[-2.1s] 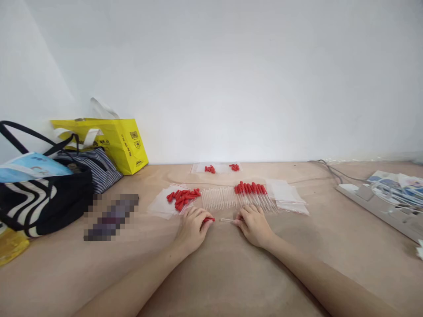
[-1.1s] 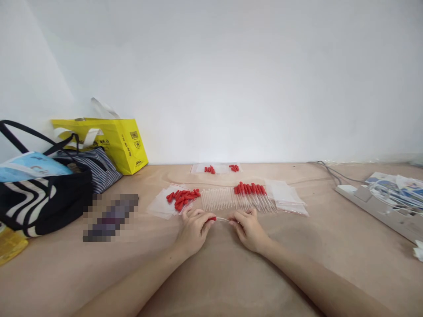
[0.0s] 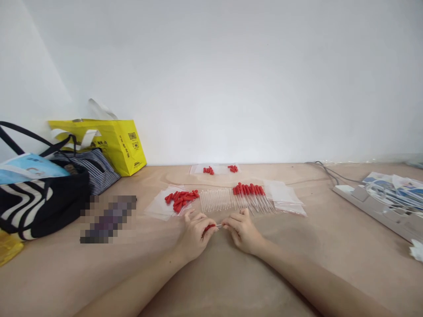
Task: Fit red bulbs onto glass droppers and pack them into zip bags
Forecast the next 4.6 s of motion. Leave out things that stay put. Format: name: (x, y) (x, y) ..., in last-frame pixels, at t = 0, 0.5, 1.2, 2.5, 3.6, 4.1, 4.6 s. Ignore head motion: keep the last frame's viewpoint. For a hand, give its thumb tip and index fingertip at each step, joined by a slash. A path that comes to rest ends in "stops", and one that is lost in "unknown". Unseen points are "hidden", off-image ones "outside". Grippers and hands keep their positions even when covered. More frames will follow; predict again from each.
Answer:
red rubber bulb: (210, 227) (211, 222) (232, 189) stops
glass dropper tube: (221, 225) (224, 225) (235, 196) (239, 202) stops
red rubber bulb: hidden hidden hidden (199, 203) (210, 221) (210, 225) (211, 230)
glass dropper tube: hidden hidden hidden (227, 214) (226, 219) (223, 224) (222, 229)
left hand: (215, 227)/(215, 231) (214, 229)/(213, 216) (199, 215)/(199, 213) (196, 201)/(199, 199) (211, 222)/(214, 222) (213, 224)/(214, 228) (216, 230)/(216, 234)
right hand: (228, 226)/(222, 229) (228, 223)/(229, 227) (236, 195)/(236, 197) (235, 218)/(238, 221) (234, 218)/(235, 223) (230, 224)/(224, 225) (230, 228)/(225, 232)

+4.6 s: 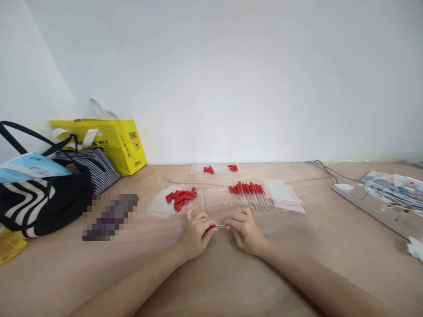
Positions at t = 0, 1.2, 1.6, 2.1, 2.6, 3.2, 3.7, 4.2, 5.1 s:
red rubber bulb: (211, 227) (209, 223) (231, 189) stops
glass dropper tube: (222, 226) (220, 225) (235, 196) (234, 194) (236, 196) (238, 200) stops
glass dropper tube: hidden hidden hidden hidden hidden (231, 213) (229, 218) (225, 218) (221, 222)
left hand: (216, 228)/(216, 232) (214, 224)/(218, 222) (194, 207)/(194, 202) (189, 207)/(188, 204) (193, 192)/(190, 192) (204, 225)/(204, 224) (209, 225)/(211, 226) (208, 219)/(212, 218) (212, 223)/(214, 226)
right hand: (230, 226)/(225, 230) (223, 227)/(222, 231) (238, 198)/(238, 196) (233, 197)/(234, 198) (231, 197)/(234, 199) (240, 217)/(242, 222) (233, 221)/(237, 220) (233, 219)/(228, 216) (228, 225)/(222, 224)

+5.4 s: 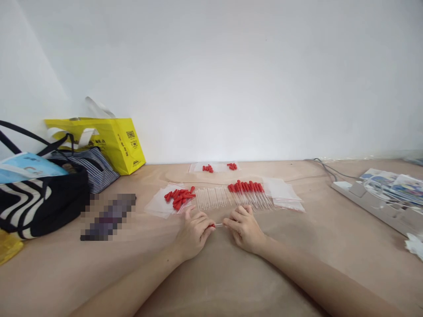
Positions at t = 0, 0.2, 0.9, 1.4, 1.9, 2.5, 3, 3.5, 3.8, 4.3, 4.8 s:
red rubber bulb: (211, 226) (212, 227) (208, 223) (208, 223) (207, 219) (230, 188) (227, 188) (227, 188) (227, 188) hidden hidden
glass dropper tube: (221, 225) (220, 226) (218, 223) (220, 223) (223, 222) (236, 197) (232, 197) hidden hidden hidden hidden
left hand: (213, 226)/(214, 230) (213, 227)/(216, 230) (215, 226)/(215, 222) (213, 224)/(214, 225) (210, 220)/(211, 222) (197, 209)/(195, 203) (188, 205)/(187, 204) (186, 197)/(186, 194) (188, 197)/(189, 197) (188, 197)/(190, 197) (201, 210)/(203, 209)
right hand: (230, 224)/(224, 227) (230, 225)/(224, 226) (223, 222)/(219, 226) (224, 222)/(221, 228) (227, 227)/(222, 219) (240, 196)/(241, 203) (238, 193)/(240, 196) (229, 195)/(233, 199) (228, 195)/(232, 199) (230, 194)/(234, 199) (229, 198)/(230, 199)

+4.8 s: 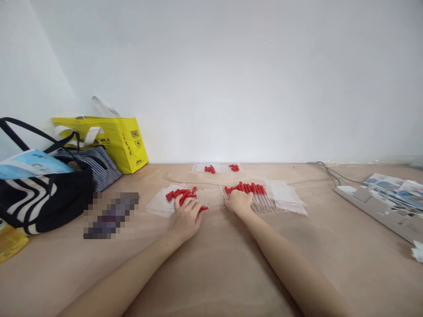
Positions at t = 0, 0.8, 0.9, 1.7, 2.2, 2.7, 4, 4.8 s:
red rubber bulb: (203, 209) (207, 223) (207, 223) (211, 218) (213, 225) (214, 228) (226, 190) (225, 190)
glass dropper tube: hidden (228, 222) (228, 222) (224, 219) (222, 224) (223, 227) (231, 199) (232, 200)
left hand: (203, 210)/(204, 210) (209, 224)/(213, 221) (209, 223)/(212, 223) (211, 220)/(215, 220) (214, 224)/(216, 227) (218, 228)/(218, 232) (188, 203)/(188, 200) (192, 195)/(195, 195)
right hand: (230, 199)/(232, 200) (237, 226)/(239, 223) (234, 225)/(236, 221) (230, 220)/(225, 221) (231, 225)/(224, 226) (227, 227)/(223, 230) (236, 195)/(238, 199) (229, 199)/(227, 199)

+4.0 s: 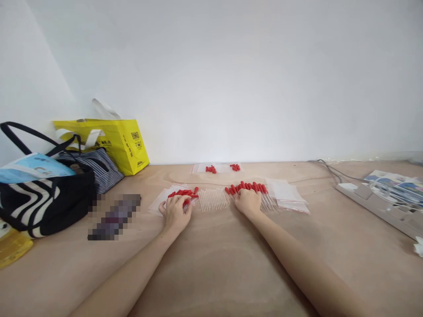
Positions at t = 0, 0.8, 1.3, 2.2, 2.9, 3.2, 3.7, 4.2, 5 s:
red rubber bulb: hidden hidden (211, 218) (213, 217) (214, 219) (215, 222) (218, 225) (215, 222) (219, 229)
glass dropper tube: hidden hidden (232, 210) (227, 217) (226, 220) (226, 222) (226, 225) (225, 223) (227, 228)
left hand: (190, 203)/(190, 200) (194, 195)/(196, 195) (209, 218)/(210, 219) (212, 218)/(215, 220) (216, 220)/(218, 219) (218, 221)/(220, 223) (220, 226)/(223, 229) (219, 222)/(221, 220) (222, 228)/(222, 233)
right hand: (238, 194)/(240, 198) (230, 199)/(229, 199) (244, 212)/(245, 214) (235, 217)/(236, 221) (232, 224)/(228, 224) (234, 224)/(230, 226) (238, 225)/(231, 227) (232, 224)/(230, 224) (232, 227)/(230, 231)

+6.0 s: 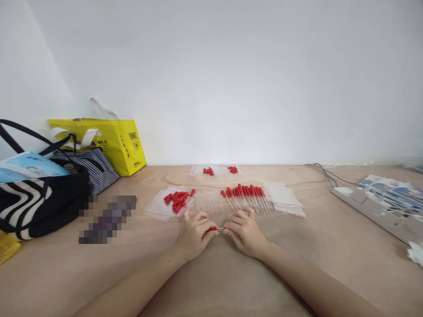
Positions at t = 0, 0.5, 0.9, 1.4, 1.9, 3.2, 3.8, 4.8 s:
red rubber bulb: (212, 229) (223, 194) stops
glass dropper tube: (221, 230) (232, 204) stops
red rubber bulb: (192, 193) (192, 193) (192, 193) (192, 193) hidden (210, 227) (209, 224) (213, 234)
left hand: (217, 230)/(216, 233) (205, 218)/(204, 201) (204, 220)/(206, 207) (193, 199)/(193, 196) (195, 187)/(192, 189) (211, 228)/(214, 227) (208, 225)/(215, 219) (215, 234)/(216, 239)
right hand: (226, 229)/(225, 232) (238, 206)/(237, 211) (238, 197)/(239, 201) (232, 199)/(234, 202) (223, 202)/(225, 204) (233, 224)/(236, 226) (234, 221)/(234, 227) (229, 231)/(226, 234)

